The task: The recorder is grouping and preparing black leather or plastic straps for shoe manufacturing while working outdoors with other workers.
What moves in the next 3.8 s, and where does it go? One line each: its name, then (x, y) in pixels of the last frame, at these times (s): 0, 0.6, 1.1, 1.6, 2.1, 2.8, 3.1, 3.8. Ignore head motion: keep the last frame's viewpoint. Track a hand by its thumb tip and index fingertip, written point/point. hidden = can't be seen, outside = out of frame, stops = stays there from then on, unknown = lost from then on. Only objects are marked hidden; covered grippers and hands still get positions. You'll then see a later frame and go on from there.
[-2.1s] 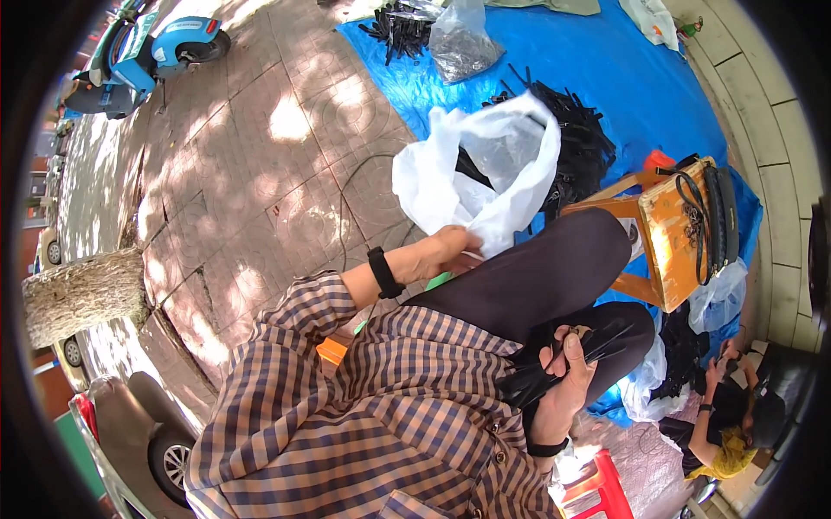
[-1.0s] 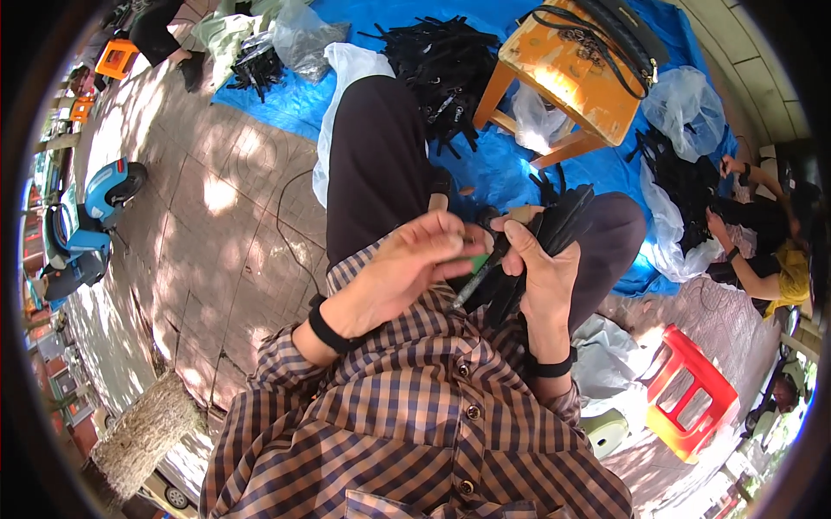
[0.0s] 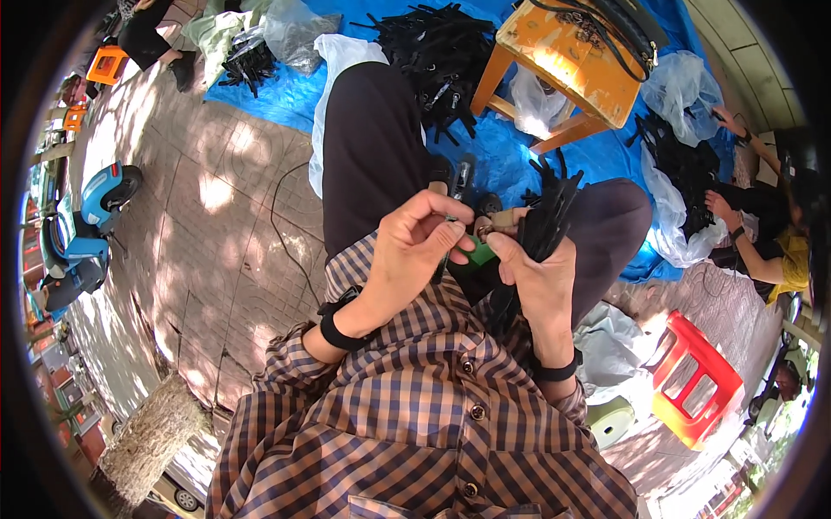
bundle of black straps: (535, 240) (503, 238) (561, 230) (535, 249) (532, 252) (529, 261) (528, 264) (517, 248)
black strap with metal buckle: (458, 201) (458, 212) (482, 225) (489, 255) (478, 263) (464, 264) (463, 263) (459, 279)
left hand: (468, 230)/(471, 224) (458, 225)/(459, 229) (465, 235)/(480, 211) (468, 262)/(481, 253) (475, 269)/(487, 250) (475, 269)/(471, 256) (474, 270)/(465, 257) (457, 258)/(459, 247)
right hand: (493, 235)/(495, 226) (474, 233)/(493, 223) (520, 214)/(529, 210) (504, 241)/(506, 238) (501, 244)/(497, 236) (500, 244)/(509, 209) (501, 240)/(514, 204) (473, 241)/(485, 228)

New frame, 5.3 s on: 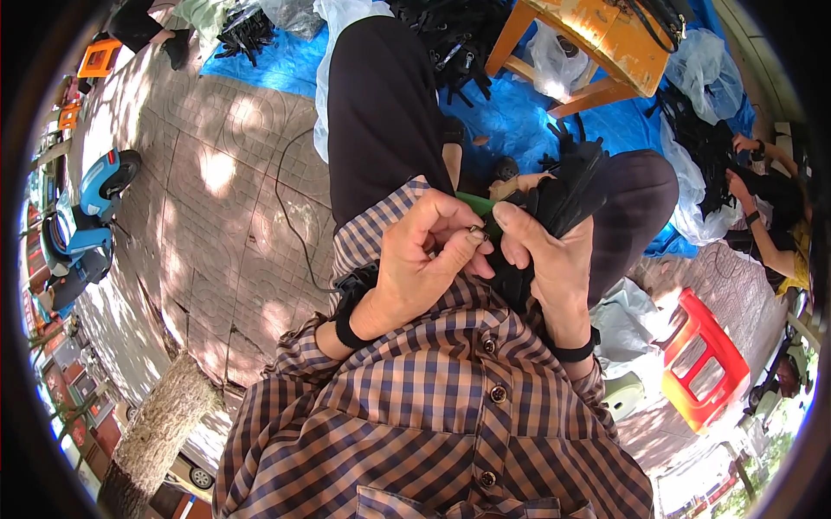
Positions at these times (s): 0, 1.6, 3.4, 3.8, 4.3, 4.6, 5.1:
bundle of black straps: (556, 214) (570, 200) (558, 207) (563, 194) (573, 189) (540, 224) (531, 229)
black strap with metal buckle: (470, 236) (515, 211) (486, 219) (501, 197) (501, 39) hidden hidden
left hand: (473, 234)/(470, 223) (491, 224)/(496, 240) (495, 218)/(488, 219) (495, 200)/(495, 217) (495, 49)/(500, 64) (528, 125)/(534, 120) (496, 248)/(515, 243)
right hand: (499, 211)/(505, 192) (535, 182)/(538, 157) (511, 201)/(522, 172) (520, 181)/(535, 164) (561, 153)/(554, 145) (534, 181)/(524, 179) (520, 195)/(501, 187)

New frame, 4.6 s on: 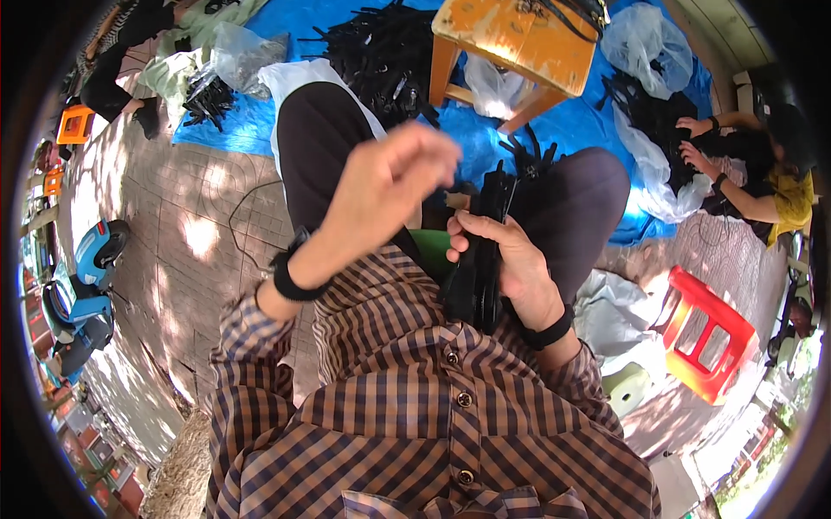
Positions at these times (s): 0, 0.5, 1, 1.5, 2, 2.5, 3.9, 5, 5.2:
bundle of black straps: (483, 249) (476, 255) (477, 244) (574, 33) (589, 52) (521, 178) (471, 228) (500, 234) (496, 234)
black strap with metal buckle: hidden hidden (410, 215) (412, 172) (421, 185) (433, 205) (420, 258) (431, 254) (432, 251)
left hand: (442, 166)/(451, 158) (443, 280)/(458, 273) (398, 219)/(410, 208) (396, 188)/(406, 175) (415, 197)/(424, 165) (424, 216)/(431, 211) (444, 260)/(429, 258) (441, 259)/(430, 248) (437, 254)/(435, 253)
right hand: (470, 211)/(462, 210) (460, 226)/(442, 222) (446, 216)/(446, 230) (554, 17)/(568, 10) (563, 32)/(570, 29) (479, 175)/(480, 162) (434, 243)/(439, 223) (460, 223)/(467, 191) (454, 224)/(458, 196)

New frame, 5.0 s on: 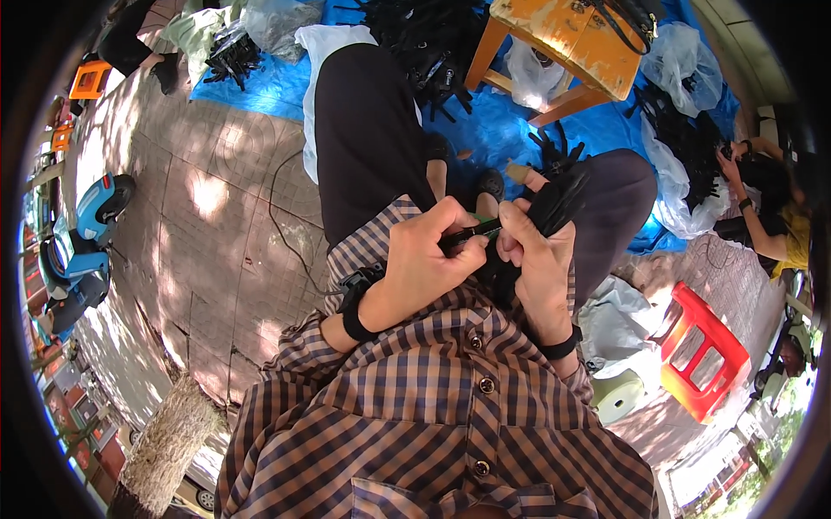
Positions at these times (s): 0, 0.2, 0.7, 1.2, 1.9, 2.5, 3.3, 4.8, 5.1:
bundle of black straps: (543, 221) (540, 219) (533, 215) (531, 209) (534, 211) (520, 209) (524, 214) (533, 222) (532, 215)
black strap with metal buckle: (470, 232) (472, 229) (477, 262) (475, 239) (464, 240) (457, 226) (455, 232) (462, 226) (447, 250)
left hand: (478, 238)/(470, 225) (477, 232)/(474, 231) (473, 233)/(483, 238) (473, 238)/(469, 222) (466, 236)/(462, 230) (458, 225)/(460, 220) (454, 228)/(456, 223) (457, 218)/(450, 212) (438, 212)/(462, 217)
right hand: (507, 203)/(512, 173) (501, 204)/(504, 177) (493, 213)/(490, 194) (485, 204)/(489, 189) (488, 205)/(490, 193) (471, 212)/(477, 200) (471, 210)/(470, 200) (480, 215)/(486, 204) (479, 215)/(489, 203)

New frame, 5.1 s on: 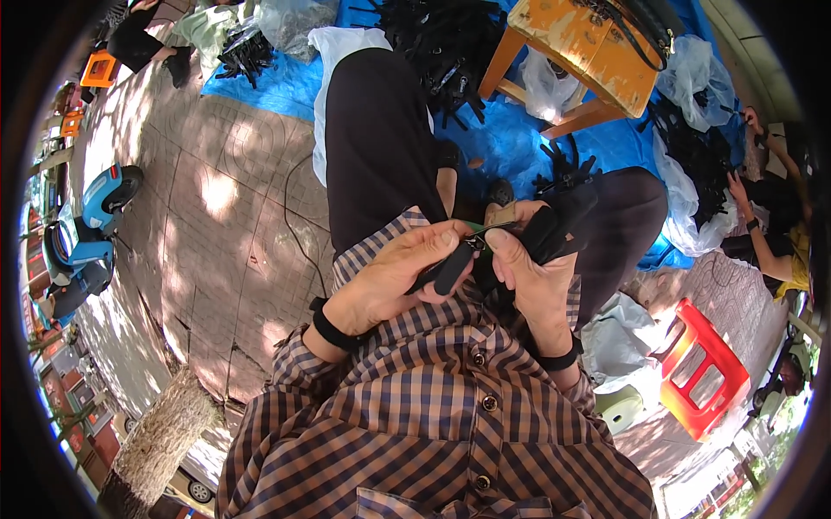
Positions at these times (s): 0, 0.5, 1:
bundle of black straps: (543, 234) (521, 228) (552, 226)
black strap with metal buckle: (454, 265) (484, 228) (494, 237)
left hand: (448, 225)/(472, 231) (472, 248)/(469, 216) (478, 253)/(493, 263)
right hand: (489, 231)/(500, 219) (489, 222)/(479, 203) (516, 210)/(516, 184)

